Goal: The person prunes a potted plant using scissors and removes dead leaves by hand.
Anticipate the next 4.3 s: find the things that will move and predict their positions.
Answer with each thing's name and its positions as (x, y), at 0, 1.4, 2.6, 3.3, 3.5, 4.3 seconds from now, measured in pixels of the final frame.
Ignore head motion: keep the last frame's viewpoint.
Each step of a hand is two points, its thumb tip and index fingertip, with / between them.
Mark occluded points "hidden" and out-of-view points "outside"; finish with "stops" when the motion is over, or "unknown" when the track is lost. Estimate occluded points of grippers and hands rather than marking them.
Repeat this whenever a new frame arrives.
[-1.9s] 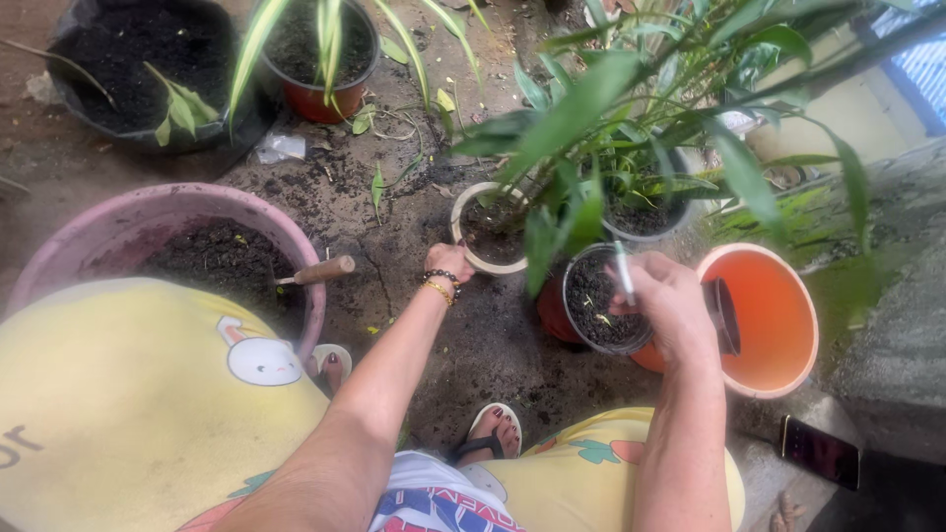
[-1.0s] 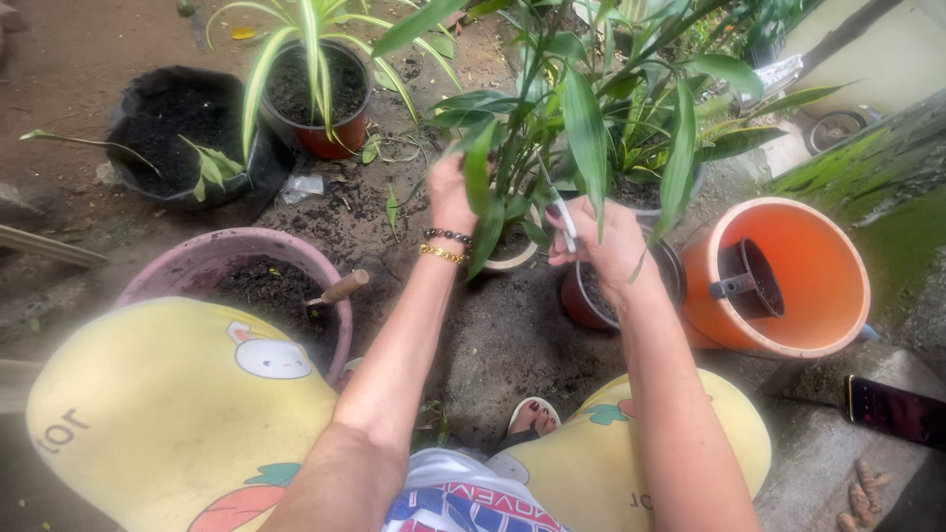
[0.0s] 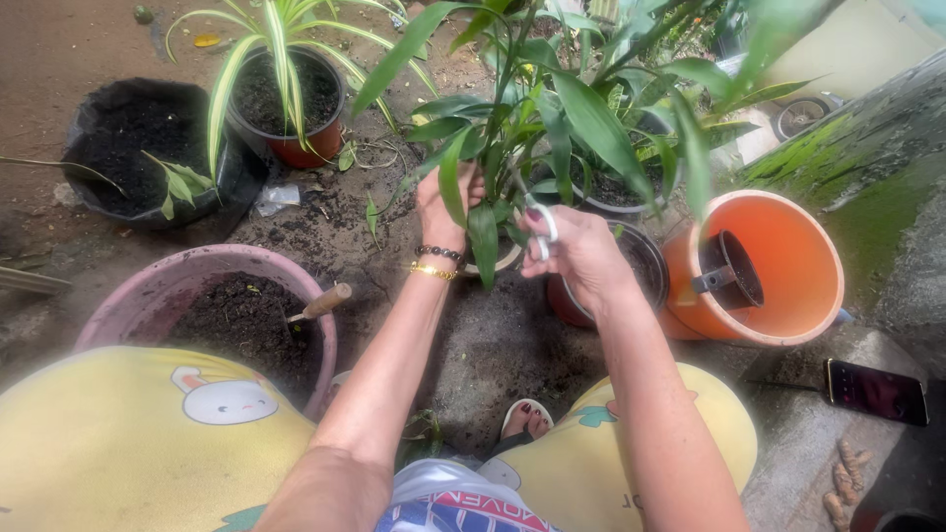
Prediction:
white-handled scissors: (540, 222) (545, 205) (567, 246) (563, 223) (620, 225) (661, 228)
left hand: (475, 161)/(478, 165) (496, 181)/(497, 164) (473, 176)/(472, 164) (437, 178)/(435, 167) (402, 201)/(412, 199) (440, 251)/(436, 252)
right hand: (536, 215)/(526, 226) (538, 195)/(536, 200) (557, 235)/(553, 240) (567, 203)/(552, 213) (617, 209)/(600, 214) (663, 211)/(646, 213)

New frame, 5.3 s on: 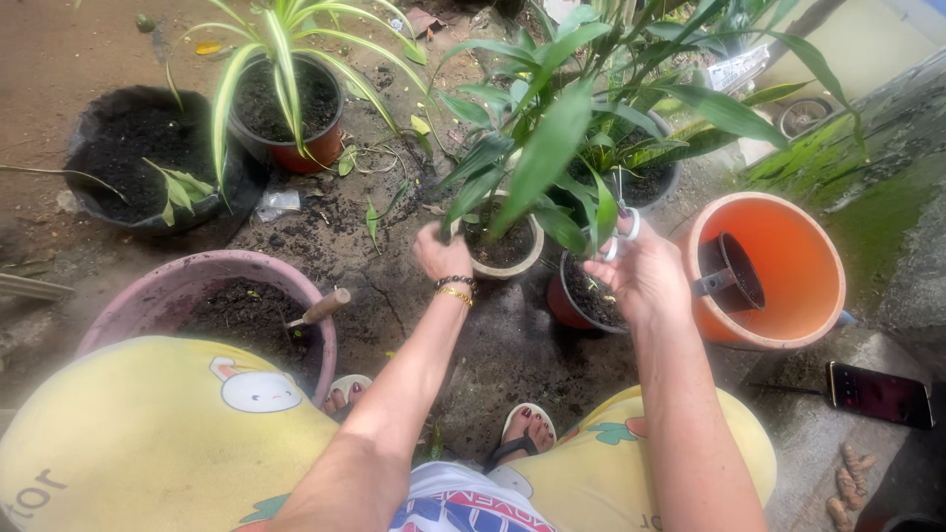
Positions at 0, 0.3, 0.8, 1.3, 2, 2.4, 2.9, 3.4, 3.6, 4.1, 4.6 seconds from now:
white-handled scissors: (622, 222) (600, 248) (569, 236) (602, 237) (668, 213) (657, 216) (641, 208) (664, 206) (659, 222) (594, 265) (551, 276)
tall leafy plant in cream pot: (498, 228) (497, 229) (497, 229) (497, 229) (499, 228) (490, 226) (469, 220) (472, 218) (476, 229) (484, 227) (486, 225)
left hand: (457, 234)/(436, 224) (498, 201)/(483, 202) (492, 217)/(493, 201) (488, 212)/(476, 197) (492, 269)/(495, 274) (462, 256)/(465, 264) (425, 229)/(411, 237) (431, 248)/(416, 251) (458, 271)/(453, 280) (459, 261)/(460, 270) (448, 241)/(423, 233)
right hand: (621, 212)/(611, 216) (595, 225)/(588, 235) (560, 229)/(557, 241) (601, 226)/(592, 230) (666, 203)/(654, 211) (656, 207)/(643, 211) (641, 192)/(631, 197) (677, 182)/(658, 194) (670, 201)/(652, 213) (594, 259)/(585, 266) (540, 264)/(540, 277)

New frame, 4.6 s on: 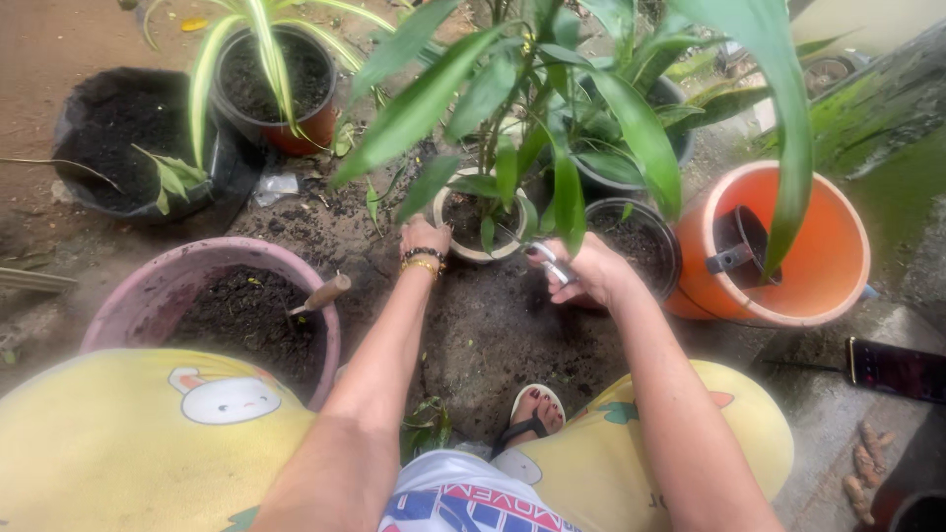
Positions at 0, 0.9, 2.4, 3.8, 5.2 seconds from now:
white-handled scissors: (547, 260) (524, 245) (727, 167) (638, 208) (591, 208)
left hand: (445, 226)/(420, 218) (474, 235)/(468, 243) (384, 109)/(396, 118) (496, 100)/(484, 108) (461, 131)/(459, 96)
right hand: (534, 249)/(535, 262) (517, 232)/(515, 241) (728, 155)/(711, 163) (633, 216)/(623, 215) (599, 216)/(579, 210)

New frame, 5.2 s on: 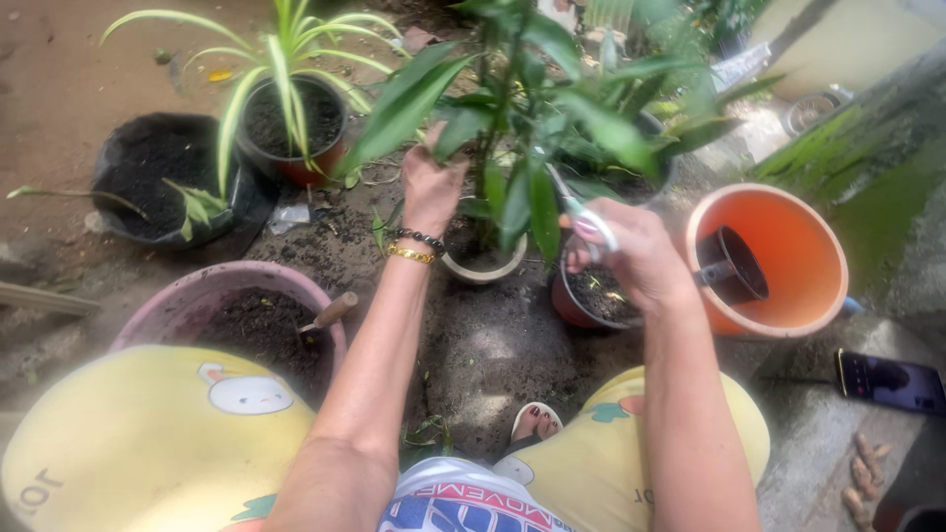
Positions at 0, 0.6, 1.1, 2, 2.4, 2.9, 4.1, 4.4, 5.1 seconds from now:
white-handled scissors: (579, 217) (621, 255) (604, 276) (576, 271) (585, 236) (589, 218) (585, 225) (585, 216) (594, 240)
tall leafy plant in cream pot: (482, 236) (482, 236) (483, 234) (499, 237) (500, 230) (507, 234) stops
left hand: (466, 154)/(464, 123) (442, 217)/(440, 210) (445, 239)/(439, 239) (476, 266)/(481, 277) (464, 260)/(457, 267) (510, 206)/(508, 212) (553, 87)/(559, 55) (523, 80)/(524, 69) (497, 57)/(494, 43)
right hand: (587, 223)/(570, 220) (627, 263)/(615, 265) (603, 276)/(596, 282) (582, 280)/(580, 283) (589, 244)/(582, 241) (590, 212)/(577, 210) (579, 217)/(575, 221) (584, 224)/(579, 218) (585, 234)/(586, 242)

